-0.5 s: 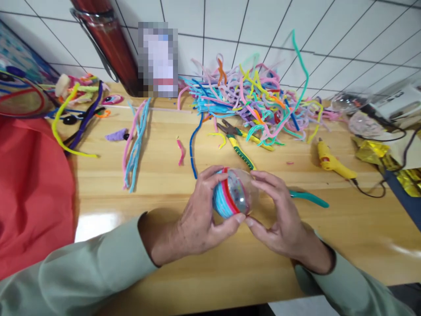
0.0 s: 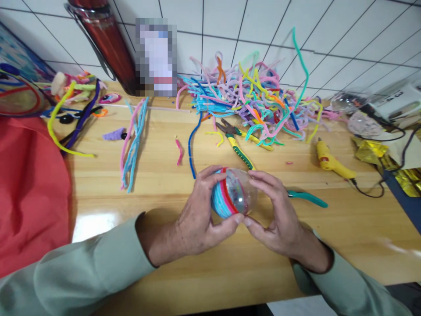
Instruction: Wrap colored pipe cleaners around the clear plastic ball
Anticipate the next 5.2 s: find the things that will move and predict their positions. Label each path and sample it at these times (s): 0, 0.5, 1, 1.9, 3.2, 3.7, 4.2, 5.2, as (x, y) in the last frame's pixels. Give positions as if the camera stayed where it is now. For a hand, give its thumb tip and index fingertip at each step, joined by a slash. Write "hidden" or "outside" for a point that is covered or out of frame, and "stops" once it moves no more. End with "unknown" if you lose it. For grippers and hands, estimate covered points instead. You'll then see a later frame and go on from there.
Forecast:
yellow hot glue gun: (330, 162) (330, 162) (330, 162) (330, 162) (330, 162) (326, 159) (321, 155) (306, 205)
left hand: (241, 217)/(232, 176) (239, 216)/(232, 177) (243, 219)/(232, 176) (234, 210)/(228, 172) (236, 209)/(226, 169) (233, 207)/(223, 167) (237, 208)/(227, 169) (239, 206)/(230, 167)
right hand: (241, 212)/(247, 180) (241, 213)/(247, 180) (240, 213)/(247, 180) (246, 207)/(249, 175) (275, 189)/(279, 158) (328, 170)/(323, 158) (320, 165)/(318, 158) (306, 223)/(285, 196)

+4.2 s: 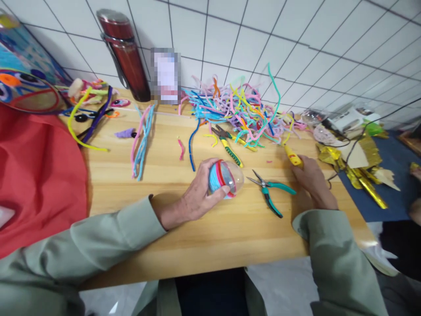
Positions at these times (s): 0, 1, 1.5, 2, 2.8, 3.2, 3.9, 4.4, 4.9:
yellow hot glue gun: (293, 156) (273, 183) (271, 185) stops
right hand: (292, 165)/(292, 159) (273, 194)/(261, 180) (269, 197)/(258, 182) (267, 197)/(257, 183) (267, 195)/(262, 189) (268, 195)/(266, 195) (268, 195)/(267, 195) (268, 194)/(272, 199) (268, 195)/(269, 196)

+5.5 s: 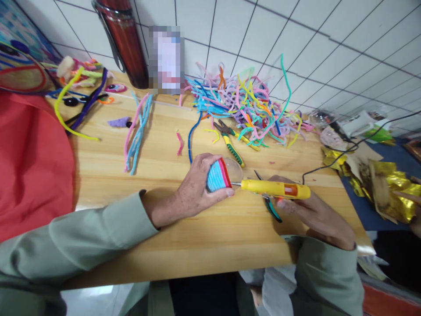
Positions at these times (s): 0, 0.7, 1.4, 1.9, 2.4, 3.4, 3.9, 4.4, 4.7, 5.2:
yellow hot glue gun: (275, 188) (281, 186) (302, 163) stops
left hand: (233, 193)/(225, 159) (233, 193)/(224, 159) (228, 189)/(224, 161) (231, 191)/(224, 161) (222, 178)/(222, 164) (223, 182)/(220, 163) (223, 181)/(216, 162) stops
right hand: (272, 200)/(265, 192) (278, 200)/(267, 184) (301, 171)/(302, 162) (250, 194)/(255, 163) (230, 191)/(234, 165) (230, 191)/(233, 161) (230, 189)/(234, 160) (231, 191)/(239, 159) (234, 191)/(238, 160) (235, 190)/(238, 160)

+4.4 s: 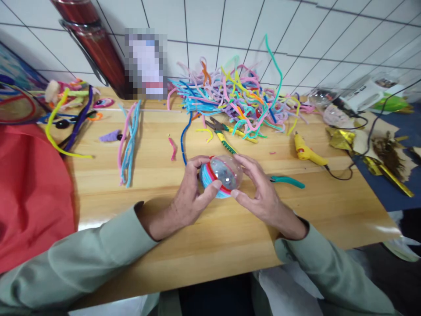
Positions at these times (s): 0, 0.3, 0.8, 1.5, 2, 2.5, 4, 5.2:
clear plastic ball wrapped in blue and red pipe cleaners: (221, 176) (221, 176) (221, 176) (220, 175) (221, 176) (223, 177) (227, 180) (231, 181)
left hand: (218, 183)/(211, 163) (218, 182)/(210, 163) (217, 182)/(209, 163) (217, 179)/(209, 162) (218, 181)/(210, 162) (223, 188)/(211, 167) (210, 175)/(215, 164) (211, 174)/(219, 169)
right hand: (229, 190)/(232, 156) (233, 190)/(232, 157) (233, 189)/(232, 157) (235, 187)/(233, 158) (229, 192)/(232, 157) (231, 192)/(232, 157) (241, 194)/(237, 158) (239, 197)/(236, 158)

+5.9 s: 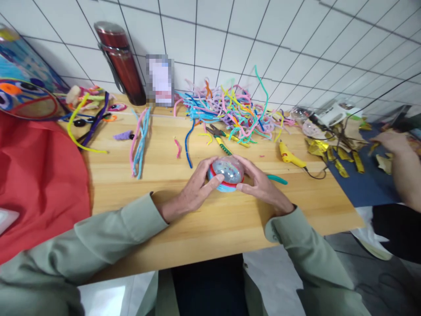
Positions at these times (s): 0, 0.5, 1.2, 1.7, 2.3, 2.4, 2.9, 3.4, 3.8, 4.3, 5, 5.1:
clear plastic ball wrapped in blue and red pipe cleaners: (226, 174) (228, 174) (227, 173) (222, 167) (221, 164) (220, 164) (219, 162) (216, 161) stops
left hand: (222, 176)/(220, 159) (214, 168)/(214, 157) (215, 168)/(212, 158) (205, 162)/(211, 156) (210, 163)/(212, 155) (215, 166)/(212, 153) (214, 165)/(209, 151) (209, 161)/(206, 150) (214, 165)/(205, 150) (211, 163)/(204, 148) (201, 159)/(203, 148) (199, 158)/(202, 148)
right hand: (234, 187)/(231, 154) (244, 170)/(237, 152) (244, 168)/(238, 158) (234, 177)/(234, 156) (233, 176)/(236, 154) (232, 176)/(234, 155) (232, 173)/(233, 151) (229, 179)/(229, 156) (227, 180)/(227, 156) (224, 172)/(224, 152) stops

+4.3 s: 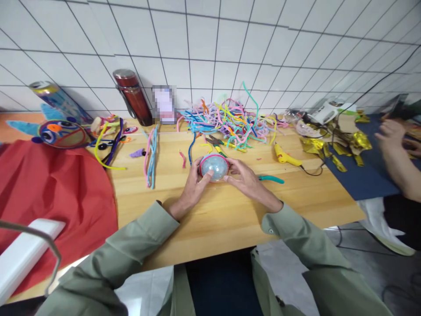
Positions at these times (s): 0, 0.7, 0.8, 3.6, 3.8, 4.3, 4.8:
teal-handled pliers: (262, 178) (262, 178) (262, 178) (270, 173) (268, 174) stops
left hand: (212, 170)/(205, 158) (203, 168)/(204, 158) (201, 167)/(204, 158) unknown
right hand: (224, 177)/(223, 159) (223, 179)/(224, 156) (224, 179)/(225, 155) (269, 180)/(272, 168) (268, 180)/(269, 170) (275, 169)/(273, 164) (259, 155)/(259, 161)

